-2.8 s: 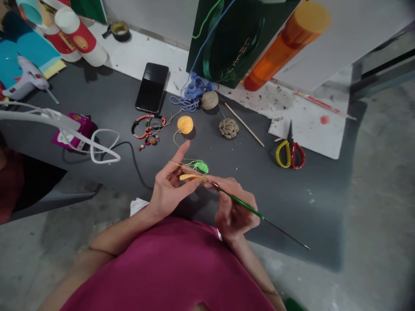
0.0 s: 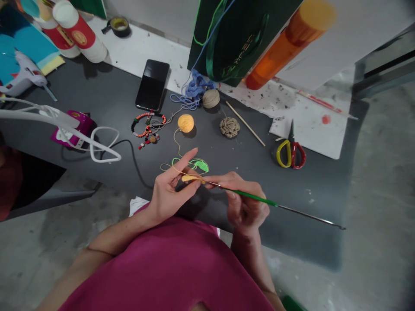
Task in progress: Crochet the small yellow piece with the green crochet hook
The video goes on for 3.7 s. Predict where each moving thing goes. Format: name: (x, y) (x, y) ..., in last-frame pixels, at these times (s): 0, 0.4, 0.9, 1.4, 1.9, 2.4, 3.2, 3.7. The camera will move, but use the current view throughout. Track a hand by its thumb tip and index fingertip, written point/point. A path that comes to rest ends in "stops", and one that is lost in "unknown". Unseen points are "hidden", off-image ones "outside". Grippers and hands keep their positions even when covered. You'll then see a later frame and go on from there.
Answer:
green crochet hook: (258, 199) (256, 197) (239, 218) (230, 213) (234, 208) (228, 212) (253, 189) (239, 181)
small yellow crochet piece: (191, 178) (192, 181) (191, 179) (197, 181) (196, 181) (193, 180) (200, 181) (201, 183)
left hand: (201, 183)/(197, 149) (203, 184)/(195, 146) (206, 185)/(192, 142) (200, 177)/(201, 150) (205, 183)/(198, 147) (204, 183)/(196, 149) (204, 183)/(187, 144) (206, 186)/(194, 144)
right hand: (224, 191)/(220, 187) (221, 189)/(216, 184) (210, 193)/(209, 186) (209, 190)/(204, 186) (210, 188)/(210, 188) (206, 191)/(206, 191) (232, 185)/(232, 183) (225, 178)/(224, 178)

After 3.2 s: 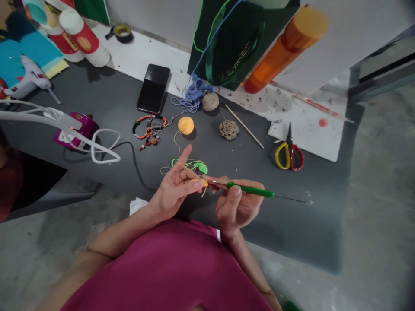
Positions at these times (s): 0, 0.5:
green crochet hook: (252, 190) (238, 182)
right hand: (231, 186)/(231, 184) (225, 179)/(223, 179)

